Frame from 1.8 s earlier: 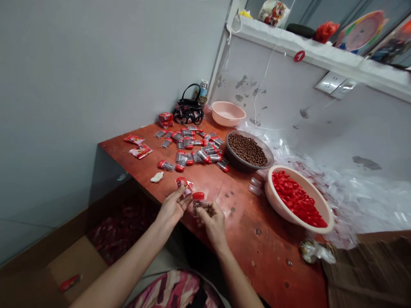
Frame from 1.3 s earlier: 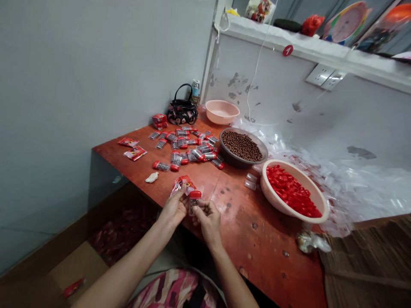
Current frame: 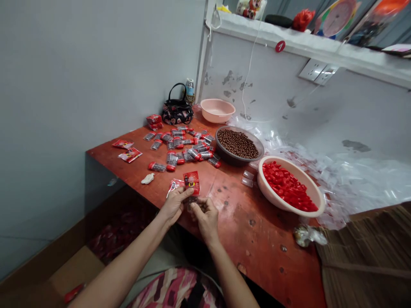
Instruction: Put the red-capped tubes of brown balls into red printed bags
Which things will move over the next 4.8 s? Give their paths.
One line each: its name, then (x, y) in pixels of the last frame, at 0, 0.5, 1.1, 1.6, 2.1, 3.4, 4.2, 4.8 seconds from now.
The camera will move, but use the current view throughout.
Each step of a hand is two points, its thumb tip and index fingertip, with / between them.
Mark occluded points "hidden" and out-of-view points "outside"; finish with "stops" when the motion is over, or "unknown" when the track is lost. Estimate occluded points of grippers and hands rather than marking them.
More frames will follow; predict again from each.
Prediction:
red printed bag: (191, 184) (192, 184) (194, 188) (191, 190) (195, 191) (194, 190) (196, 198) hidden
red-capped tube of brown balls: (193, 197) (194, 197) (195, 202) (195, 204) (195, 206) (197, 205) hidden hidden
left hand: (194, 191)/(195, 191) (196, 191)/(199, 192) (195, 195)/(198, 199) (194, 197)/(195, 201) (192, 197)/(197, 201) (198, 197)/(201, 200) (200, 203)/(199, 211) (175, 198)/(174, 187)
right hand: (195, 203)/(197, 203) (197, 204)/(197, 204) (199, 205)/(200, 206) (196, 208)/(197, 208) (200, 207)/(200, 207) (203, 208)/(204, 210) (200, 208)/(202, 210) (193, 206)/(192, 210)

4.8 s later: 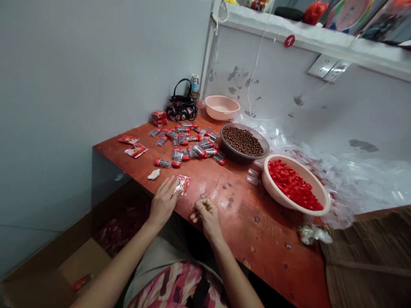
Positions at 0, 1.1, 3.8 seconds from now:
red printed bag: (182, 185) (195, 198) (221, 245)
left hand: (182, 193)/(181, 183) (192, 197)/(191, 189) (190, 229)/(198, 227)
right hand: (200, 202)/(198, 206) (200, 194)/(204, 186) (235, 244)/(239, 234)

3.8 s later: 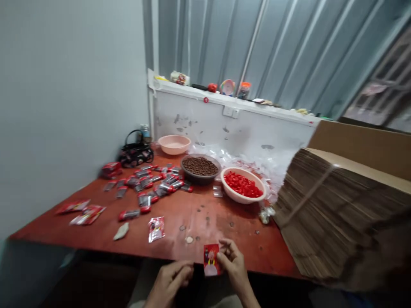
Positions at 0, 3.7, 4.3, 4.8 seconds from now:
red printed bag: (212, 259) (209, 242) (197, 253) (164, 270)
pile of red-capped tubes: (153, 185) (185, 205) (184, 200) (184, 200)
left hand: (182, 262)/(189, 258) (183, 175)/(178, 172) (187, 243)/(191, 241) (163, 268)/(166, 276)
right hand: (222, 251)/(222, 242) (217, 240)/(220, 237) (206, 245)/(207, 237) (176, 250)/(173, 245)

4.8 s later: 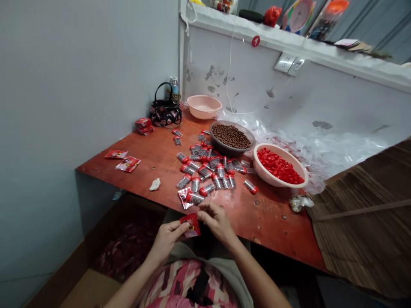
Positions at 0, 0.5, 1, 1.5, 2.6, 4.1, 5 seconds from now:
red printed bag: (190, 226) (183, 203) (194, 195) (206, 196) (213, 193) (209, 197) (201, 200)
red-capped tube of brown balls: (195, 198) (207, 189) (209, 215) (209, 212) (213, 208) (209, 212) (203, 213)
left hand: (189, 224)/(191, 229) (184, 203)/(184, 208) (192, 193)/(193, 195) (205, 193)/(206, 195) (216, 200)/(217, 204) (213, 207)/(215, 211) (205, 207)/(210, 212)
right hand: (201, 212)/(199, 207) (213, 193)/(209, 185) (208, 218)/(206, 223) (209, 215)/(207, 218) (214, 211)/(211, 218) (209, 215)/(207, 223) (204, 216)/(203, 225)

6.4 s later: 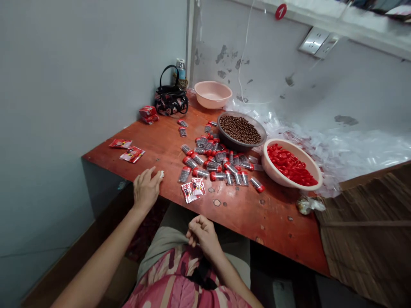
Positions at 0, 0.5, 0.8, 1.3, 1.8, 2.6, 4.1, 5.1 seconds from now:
red printed bag: (198, 187) (198, 187) (197, 189) (199, 200) (201, 202) (201, 195) (209, 193) (207, 193)
red-capped tube of brown balls: (257, 185) (257, 185) (257, 185) (257, 185) (255, 182) hidden (212, 206) (209, 206)
left hand: (161, 179)/(162, 172) (192, 197)/(193, 186) (188, 196)/(192, 187) (198, 202)/(197, 196) (204, 200)/(203, 202) (198, 190)/(199, 189) (211, 189)/(212, 192) (212, 201)/(213, 206)
right hand: (192, 221)/(192, 226) (203, 214)/(202, 220) (203, 208)/(202, 210) (202, 197)/(205, 190) (258, 186)/(253, 178) unknown

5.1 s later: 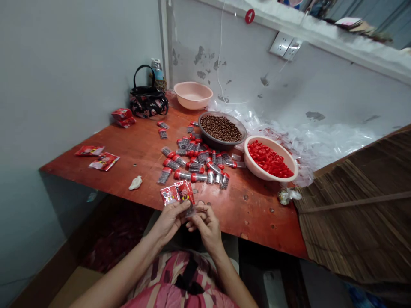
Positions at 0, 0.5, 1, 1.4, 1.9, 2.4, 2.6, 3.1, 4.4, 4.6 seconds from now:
red printed bag: hidden (181, 190) (178, 192) (181, 197) (183, 202) (183, 193) (187, 197) (192, 196) (190, 193) (189, 194)
red-capped tube of brown balls: (224, 181) (224, 181) (224, 181) (224, 181) (227, 180) (198, 210) (195, 211) (197, 212) (195, 211) (193, 213)
left hand: (191, 204)/(193, 208) (137, 218)/(147, 210) (171, 202)/(174, 196) (178, 204)/(177, 190) (185, 200)/(185, 201) (181, 190)/(180, 190) (184, 190)/(184, 190) (193, 197)/(194, 197) (194, 203)/(197, 206) (193, 201)/(196, 205)
right hand: (195, 216)/(197, 209) (188, 212)/(189, 213) (189, 208)/(188, 210) (187, 198)/(190, 189) (224, 182)/(230, 183) (209, 211)/(203, 211) (202, 214)/(197, 213) (202, 214)/(197, 211) (201, 211)/(197, 212) (198, 212)/(194, 214)

